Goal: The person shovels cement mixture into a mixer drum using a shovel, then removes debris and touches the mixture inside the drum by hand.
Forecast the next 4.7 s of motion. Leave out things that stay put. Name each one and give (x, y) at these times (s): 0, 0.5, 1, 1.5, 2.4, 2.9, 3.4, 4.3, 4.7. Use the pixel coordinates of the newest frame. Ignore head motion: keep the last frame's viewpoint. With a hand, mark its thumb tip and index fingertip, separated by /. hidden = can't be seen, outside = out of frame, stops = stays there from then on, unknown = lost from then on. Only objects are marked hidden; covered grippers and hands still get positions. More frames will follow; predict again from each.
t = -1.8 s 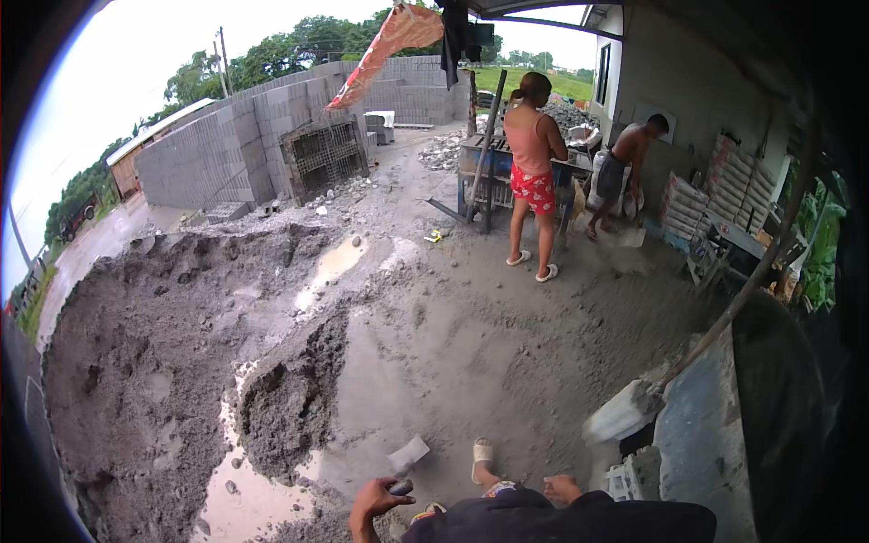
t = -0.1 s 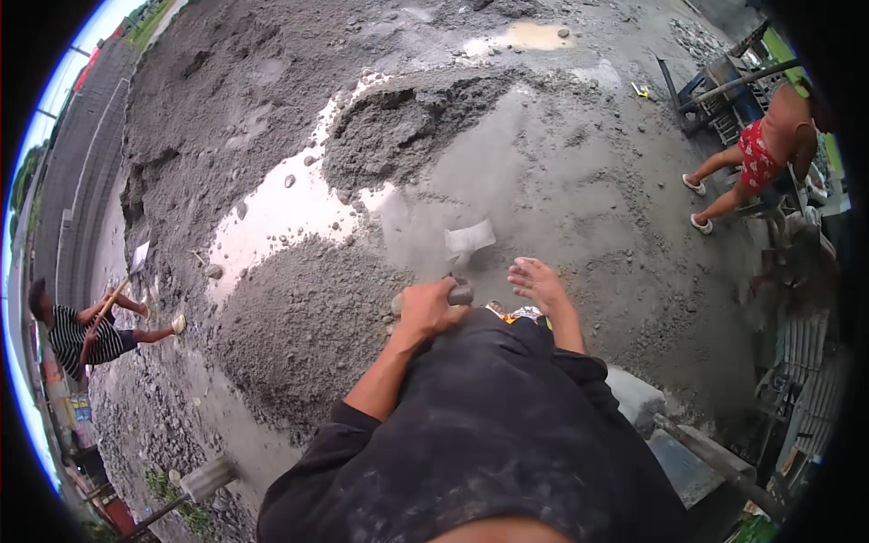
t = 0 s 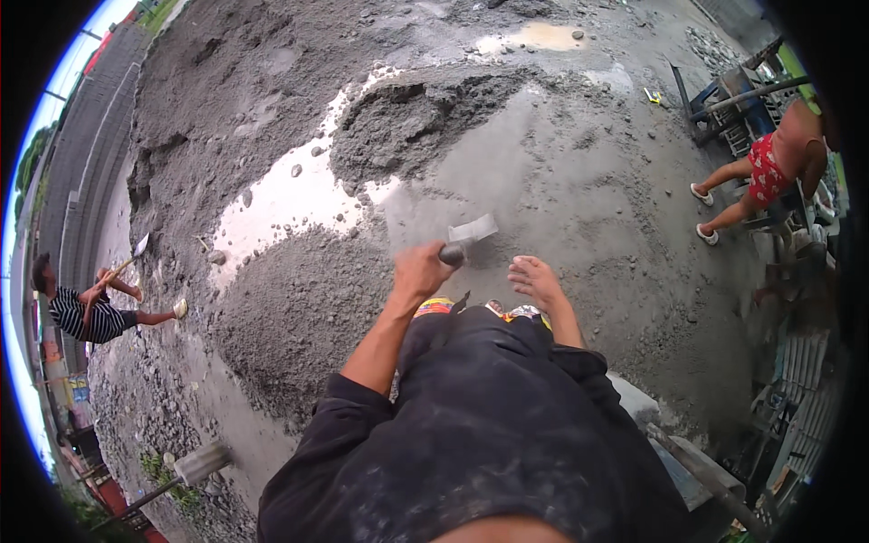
metal shovel with D-handle: (460, 244) (414, 145) (409, 101) (409, 75) (412, 84) (409, 101) (400, 136) (401, 200) (394, 253)
left hand: (462, 258)/(440, 249) (403, 148)/(377, 151) (406, 116)/(408, 114) (412, 88)/(407, 89) (421, 102)/(420, 97) (393, 120)/(387, 126) (378, 183)/(377, 188) (373, 277)/(368, 280) (316, 335)/(335, 342)
right hand: (519, 256)/(516, 257) (566, 281)/(566, 283) (516, 192)/(517, 196) (411, 63)/(409, 77) (423, 81)/(422, 89) (416, 109)/(420, 120) (430, 136)/(434, 149) (426, 230)/(432, 241) (392, 249)/(393, 255)

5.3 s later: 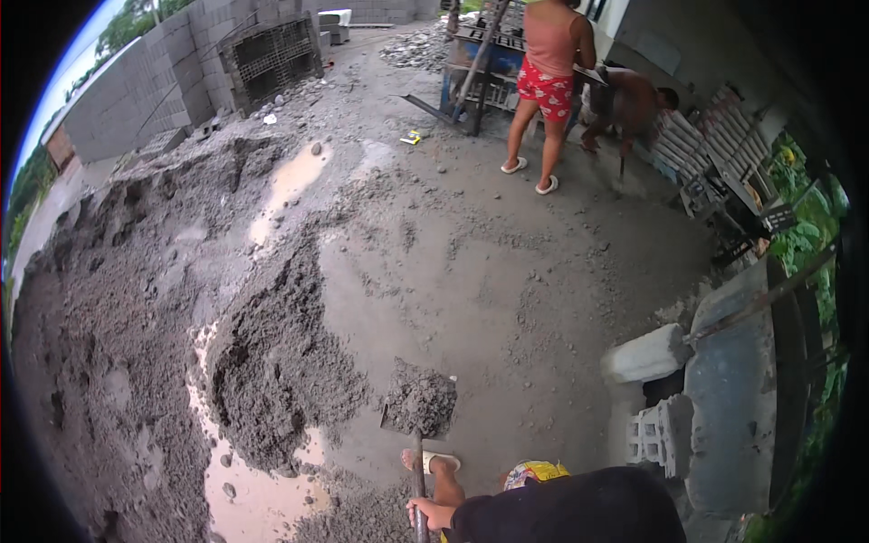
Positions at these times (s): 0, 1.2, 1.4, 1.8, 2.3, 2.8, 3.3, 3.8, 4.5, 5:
metal shovel with D-handle: (420, 482) (753, 430) (770, 439) (621, 449) (433, 507) (413, 503) (351, 432) (374, 452) (567, 435) (764, 438)
left hand: outside (594, 451)/(597, 471) (518, 483)/(544, 503) outside outside outside (402, 517)/(419, 510) outside outside outside/(637, 520)
right hand: (405, 499)/(408, 503) (776, 412)/(769, 414) (795, 436)/(784, 431) (629, 429)/(624, 441) (452, 535)/(454, 536) (434, 529)/(439, 530) (359, 447)/(363, 448) (376, 464)/(380, 465) (520, 483)/(522, 490) (773, 422)/(768, 428)

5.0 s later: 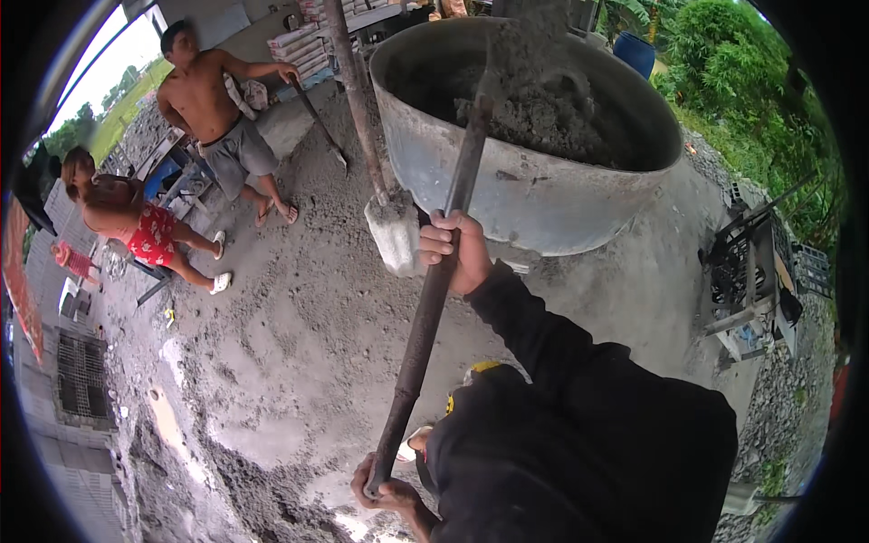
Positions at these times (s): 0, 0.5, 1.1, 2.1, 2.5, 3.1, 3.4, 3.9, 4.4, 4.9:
metal shovel with D-handle: (445, 251) (468, 222) (331, 308) (397, 492) (305, 484) (318, 487) (333, 486) (325, 403) (481, 238) (506, 249)
left hand: (382, 484)/(368, 465) (356, 438)/(355, 425) outside/(401, 542) (464, 534)/(478, 522) (364, 508)/(362, 498) (383, 509)/(385, 500) outside/(437, 538) outside (462, 441)/(423, 444) (438, 437)/(432, 451)
right hand: (441, 220)/(450, 229) (464, 208)/(463, 219) (302, 299)/(313, 325) (424, 491)/(427, 489) (327, 485)/(328, 485) (336, 487)/(337, 486) (360, 496)/(363, 495) (328, 445)/(334, 450) (461, 204)/(460, 217) (481, 258)/(481, 267)

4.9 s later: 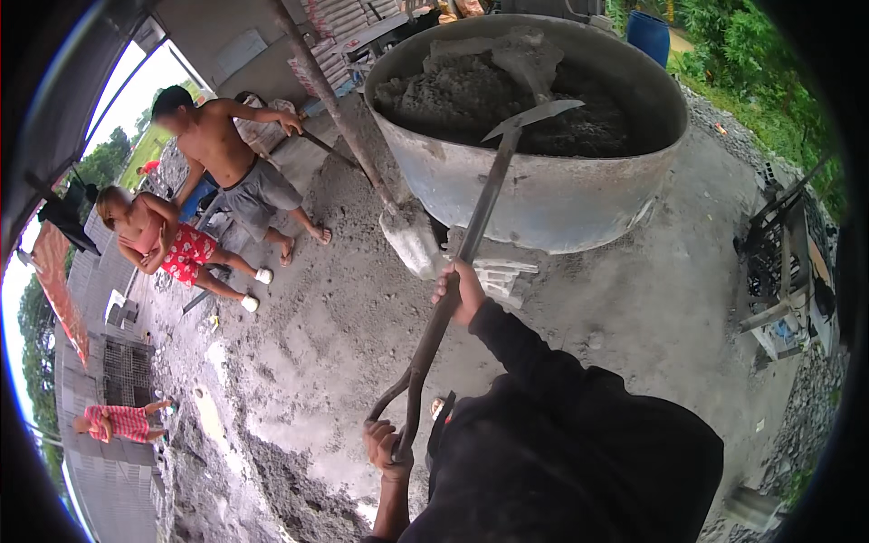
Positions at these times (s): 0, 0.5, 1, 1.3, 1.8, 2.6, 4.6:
metal shovel with D-handle: (468, 251) (387, 266) (373, 360) (383, 344) (464, 299) (491, 241) (491, 256)
left hand: (403, 423)/(394, 435) (383, 487)/(379, 478) outside (362, 391)/(359, 399) (473, 251)/(457, 264) (495, 195)/(477, 205) (490, 79)/(476, 72)
right hand: (447, 260)/(448, 268) (370, 284)/(343, 285) (350, 365)/(358, 372) (374, 344)/(382, 349) (468, 251)/(460, 262) (524, 213)/(511, 224) (314, 2)/(316, 19)

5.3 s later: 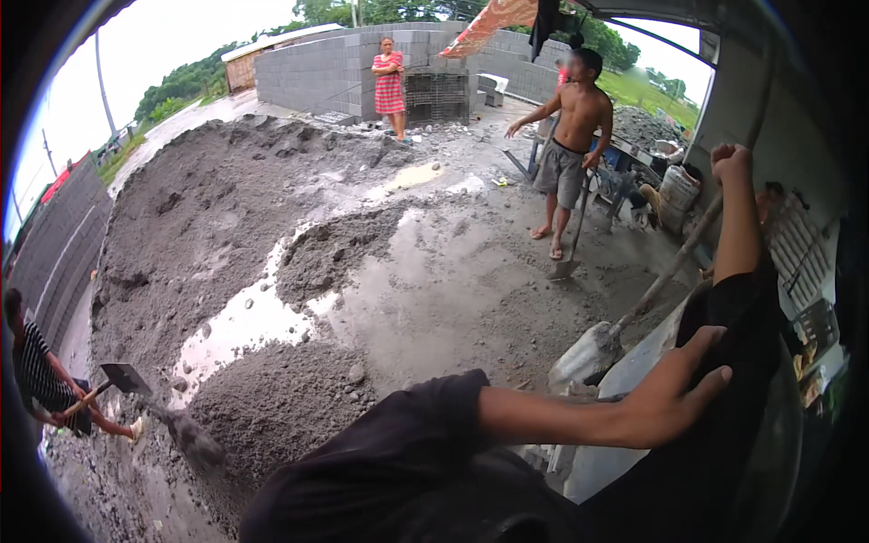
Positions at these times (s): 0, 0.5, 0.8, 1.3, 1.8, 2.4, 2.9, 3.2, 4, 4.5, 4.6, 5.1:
left hand: (728, 384)/(727, 342) (684, 536)/(699, 519) (786, 424)/(786, 427) (678, 508)/(675, 509) (690, 519)/(684, 535) outside (572, 252)/(561, 247) (473, 221)/(469, 216) (462, 238)/(445, 232) (417, 132)/(400, 126) (407, 212)/(393, 205) (471, 93)/(462, 83)
right hand: (745, 146)/(744, 148) (805, 190)/(800, 198) (743, 203)/(748, 205) (757, 180)/(760, 185) unknown

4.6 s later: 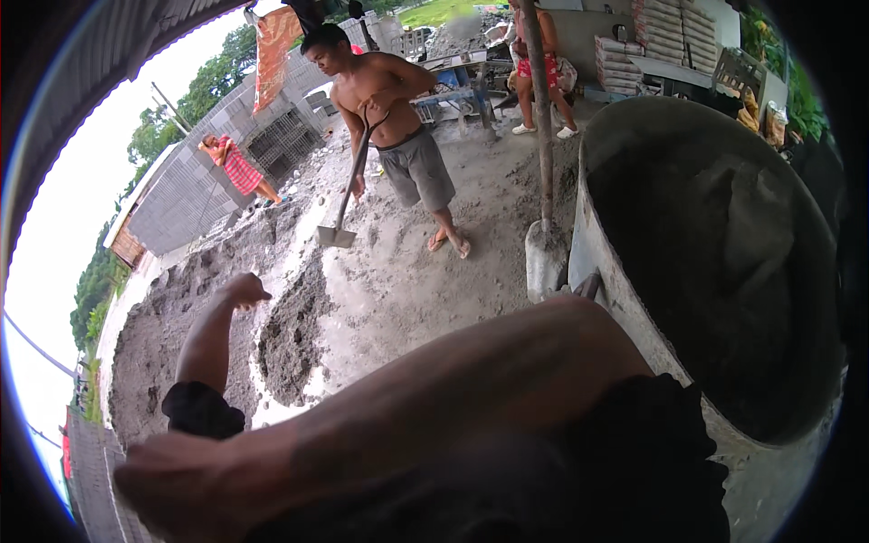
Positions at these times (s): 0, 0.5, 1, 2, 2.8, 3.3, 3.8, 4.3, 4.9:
metal shovel with D-handle: (587, 286) (587, 286) (587, 286) (587, 286) (587, 286) (587, 286) (587, 286) (525, 376) (504, 480)
left hand: (270, 297)/(259, 299) (194, 207)/(188, 202) (360, 208)/(356, 198) (350, 206)/(348, 192) (695, 430)/(688, 420) (727, 466)/(731, 444) (441, 467)/(437, 469) (468, 498)/(471, 496) (493, 434)/(487, 432)
right hand: (179, 531)/(171, 511) outside outside (418, 388)/(409, 382) (489, 363)/(492, 358) (514, 364)/(518, 362) (565, 322)/(586, 325) (553, 337)/(554, 336) (500, 414)/(506, 407)

